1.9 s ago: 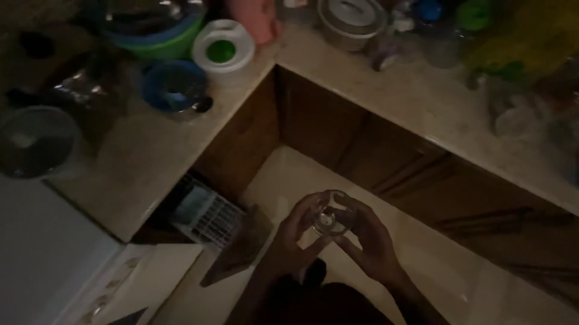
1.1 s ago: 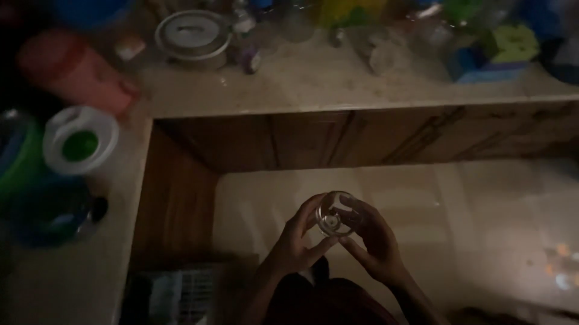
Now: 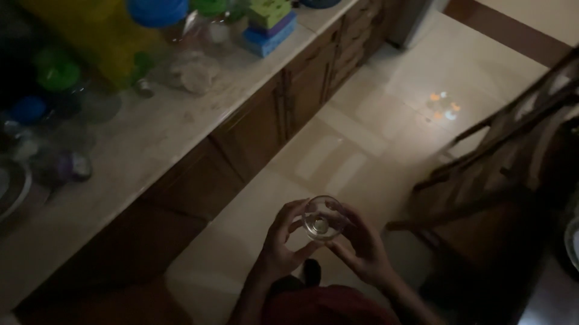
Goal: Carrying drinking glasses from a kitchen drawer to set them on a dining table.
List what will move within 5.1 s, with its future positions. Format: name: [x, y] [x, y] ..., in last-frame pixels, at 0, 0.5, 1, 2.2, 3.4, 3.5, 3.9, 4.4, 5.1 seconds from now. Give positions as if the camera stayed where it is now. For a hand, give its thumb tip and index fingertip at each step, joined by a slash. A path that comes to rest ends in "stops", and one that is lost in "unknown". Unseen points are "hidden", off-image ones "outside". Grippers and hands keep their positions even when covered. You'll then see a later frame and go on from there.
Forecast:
clear stemmed drinking glass: [323, 219] [368, 244] [399, 286] outside [502, 194] [518, 181] [555, 143] [572, 76] outside
left hand: [323, 243]/[310, 198] [360, 267]/[360, 221] [382, 305]/[395, 259] outside [482, 209]/[501, 171] [499, 196]/[518, 159] [537, 155]/[549, 122] [558, 86]/[572, 56] [575, 13]/outside
right hand: [329, 244]/[335, 206] [365, 272]/[385, 236] [385, 311]/[419, 282] outside [487, 213]/[523, 192] [503, 202]/[540, 182] [541, 161]/[573, 140] [558, 91]/outside [575, 19]/outside

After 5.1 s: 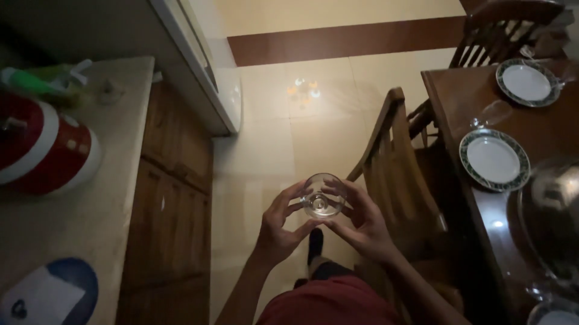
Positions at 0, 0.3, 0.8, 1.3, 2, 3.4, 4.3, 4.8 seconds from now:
clear stemmed drinking glass: [322, 197] [327, 138] [314, 69] [307, 6] outside outside outside outside
left hand: [320, 222]/[304, 181] [326, 160]/[311, 122] [313, 88]/[301, 57] [305, 22]/outside outside outside outside outside
right hand: [327, 223]/[335, 179] [332, 162]/[338, 124] [318, 88]/[322, 58] [308, 22]/outside outside outside outside outside

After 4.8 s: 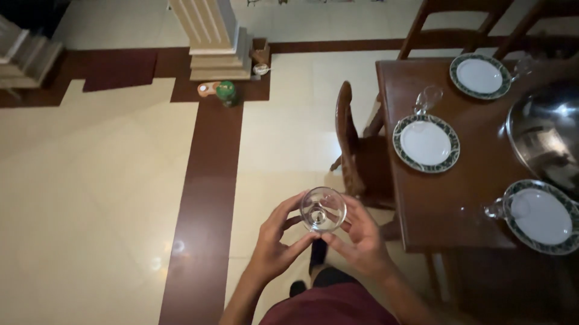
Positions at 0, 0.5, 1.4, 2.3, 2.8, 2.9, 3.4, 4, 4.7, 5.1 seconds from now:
clear stemmed drinking glass: [322, 210] [327, 130] [310, 0] outside outside outside outside outside outside outside
left hand: [318, 237]/[305, 192] [323, 151]/[312, 112] [304, 12]/outside outside outside outside outside outside outside outside
right hand: [326, 237]/[334, 196] [330, 152]/[335, 122] [309, 18]/outside outside outside outside outside outside outside outside

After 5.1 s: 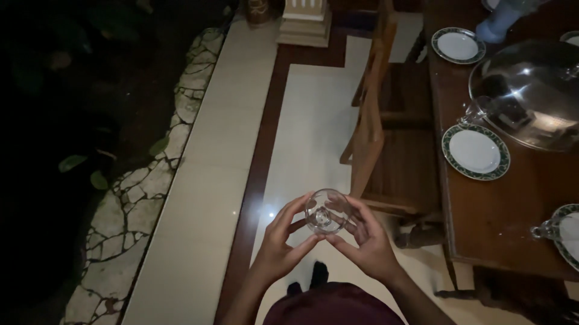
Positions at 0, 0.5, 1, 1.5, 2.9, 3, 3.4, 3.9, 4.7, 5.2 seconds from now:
clear stemmed drinking glass: [327, 212] [340, 137] [339, 66] [341, 15] outside outside outside outside outside outside
left hand: [322, 238]/[311, 193] [335, 159]/[326, 118] [333, 84]/[327, 47] [336, 30]/outside outside outside outside outside outside outside
right hand: [330, 238]/[340, 196] [342, 162]/[351, 126] [342, 89]/[352, 58] [342, 38]/[351, 9] outside outside outside outside outside outside

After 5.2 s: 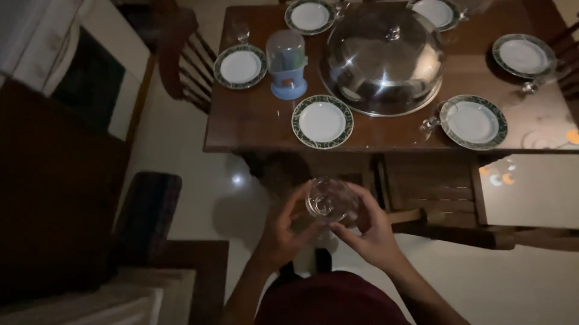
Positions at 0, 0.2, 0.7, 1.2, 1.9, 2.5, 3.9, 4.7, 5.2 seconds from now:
clear stemmed drinking glass: [327, 201] [328, 201] [338, 196] [349, 174] [333, 144] [320, 103] [319, 87] stops
left hand: [322, 225]/[310, 184] [321, 226]/[310, 181] [335, 213]/[328, 170] [354, 176]/[346, 137] [330, 128]/[325, 93] [316, 86]/[313, 54] [316, 69]/[313, 44] stops
right hand: [332, 227]/[340, 185] [330, 228]/[341, 188] [343, 215]/[355, 176] [361, 179]/[373, 143] [339, 132]/[349, 102] [324, 82]/[327, 51] [322, 63]/[326, 39] stops

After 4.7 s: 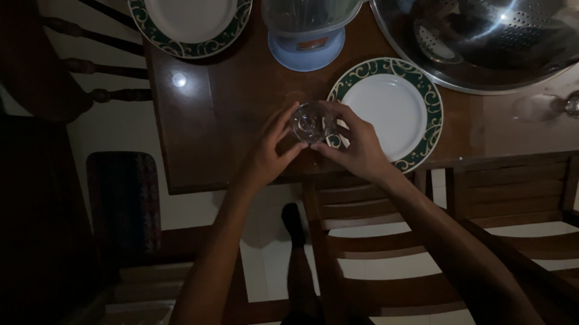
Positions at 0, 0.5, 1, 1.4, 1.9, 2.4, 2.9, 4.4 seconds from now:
clear stemmed drinking glass: [311, 123] [312, 121] [314, 122] [319, 121] [317, 119] [317, 145] stops
left hand: [306, 146]/[298, 101] [307, 143]/[299, 98] [308, 145]/[302, 100] [311, 142]/[308, 98] [311, 145]/[302, 99] [305, 193]/[289, 153] [324, 313]/[309, 270] outside
right hand: [314, 149]/[321, 104] [315, 145]/[322, 102] [318, 146]/[325, 104] [320, 145]/[332, 102] [322, 149]/[341, 99] [341, 190]/[353, 142] outside/[440, 278] outside

